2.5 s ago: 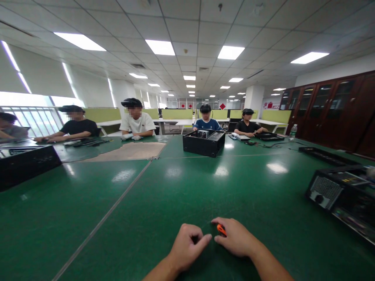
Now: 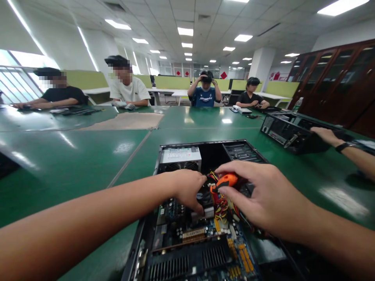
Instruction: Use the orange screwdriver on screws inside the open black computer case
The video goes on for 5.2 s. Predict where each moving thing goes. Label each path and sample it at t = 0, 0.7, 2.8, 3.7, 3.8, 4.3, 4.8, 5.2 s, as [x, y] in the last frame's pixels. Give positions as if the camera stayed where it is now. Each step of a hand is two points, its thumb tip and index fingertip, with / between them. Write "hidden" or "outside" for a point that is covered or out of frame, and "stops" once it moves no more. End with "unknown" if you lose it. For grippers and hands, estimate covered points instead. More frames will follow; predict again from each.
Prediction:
orange and black screwdriver: [226, 183] [224, 198] hidden hidden hidden [165, 198] [225, 212] [213, 200]
open black computer case with black fan: [208, 215] [209, 214] [209, 214] [218, 196] [206, 193] [129, 98] stops
left hand: [202, 214]/[205, 187] [198, 214]/[199, 196] [113, 264]/[175, 219] [262, 240]/[250, 204] [260, 230]/[255, 207] [255, 231]/[259, 219] [218, 187]/[218, 182] [205, 174]/[208, 178]
right hand: [225, 189]/[216, 179] [228, 207]/[219, 199] [319, 173]/[311, 184] unknown

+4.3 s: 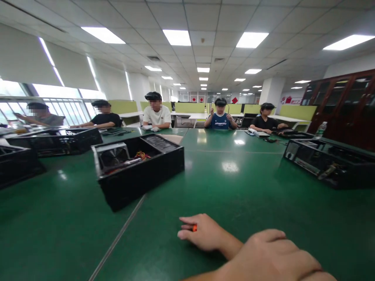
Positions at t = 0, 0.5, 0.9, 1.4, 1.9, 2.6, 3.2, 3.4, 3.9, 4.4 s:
orange and black screwdriver: [195, 229] [266, 259] [249, 240] [249, 241] [249, 241] [249, 241] [249, 241] [249, 241] [252, 249] [251, 250]
left hand: outside [256, 223]/[254, 217] [237, 204]/[238, 209] [238, 207]/[240, 213] [238, 207]/[240, 213] [238, 207]/[239, 214] [238, 207]/[239, 214] [238, 207]/[239, 214] [236, 205]/[238, 213] [235, 203]/[238, 213]
right hand: [182, 233]/[181, 217] [228, 250]/[222, 248] [232, 246]/[216, 234] [232, 248]/[218, 239] [233, 247]/[218, 239] [233, 248]/[218, 239] [232, 248]/[218, 238] [233, 249]/[218, 238] [239, 239]/[216, 234] [239, 234]/[217, 235]

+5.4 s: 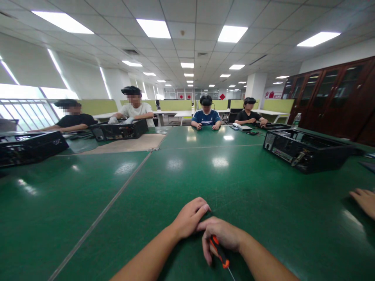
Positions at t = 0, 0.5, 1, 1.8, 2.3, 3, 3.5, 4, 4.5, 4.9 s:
right hand: [208, 238]/[187, 243] [207, 238]/[189, 246] [203, 258]/[188, 246] stops

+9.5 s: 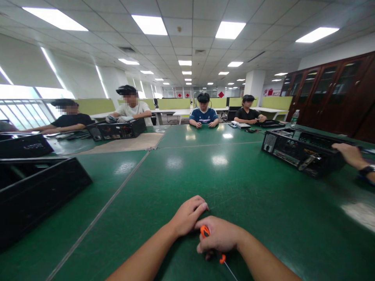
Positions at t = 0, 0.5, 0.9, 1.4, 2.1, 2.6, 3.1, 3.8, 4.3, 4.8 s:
orange and black screwdriver: [214, 247] [214, 246] [214, 246] [214, 246] [215, 246] [216, 245] [210, 231] [205, 215] [204, 211] [204, 212]
open black computer case with teal fan: [36, 197] [36, 197] [36, 197] [36, 197] [36, 197] [146, 168] [190, 211] [193, 125] stops
left hand: [207, 204]/[210, 213] [207, 204]/[209, 213] [207, 204]/[210, 213] [207, 204]/[209, 213] [206, 203]/[208, 205] [189, 170]/[181, 170] [176, 269]/[183, 259] [197, 201]/[202, 196] [198, 196]/[202, 194] [198, 196]/[202, 194]
right hand: [199, 256]/[189, 246] [199, 256]/[191, 247] [198, 257]/[190, 246] [200, 257]/[189, 246] [199, 257]/[186, 242] [205, 249]/[194, 248] [185, 214]/[182, 213] [198, 206]/[194, 200] [199, 198]/[195, 197] [197, 199]/[193, 196]

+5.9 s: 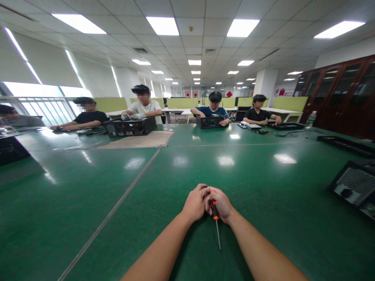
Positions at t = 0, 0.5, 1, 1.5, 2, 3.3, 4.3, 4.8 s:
orange and black screwdriver: [215, 212] [215, 211] [215, 211] [214, 212] [215, 211] [216, 209] [271, 215] [247, 215]
open black computer case with teal fan: [211, 122] [211, 122] [211, 122] [211, 122] [211, 122] [208, 138] [225, 227] hidden
left hand: [209, 195]/[214, 193] [209, 195]/[213, 193] [209, 196]/[214, 194] [209, 197]/[213, 193] [208, 197]/[212, 192] [203, 152]/[199, 138] outside unknown
right hand: [209, 198]/[204, 194] [209, 199]/[204, 195] [208, 199]/[203, 195] [207, 201]/[203, 195] [208, 200]/[203, 195] [210, 203]/[207, 203] [280, 196]/[262, 177] [254, 217]/[242, 206]

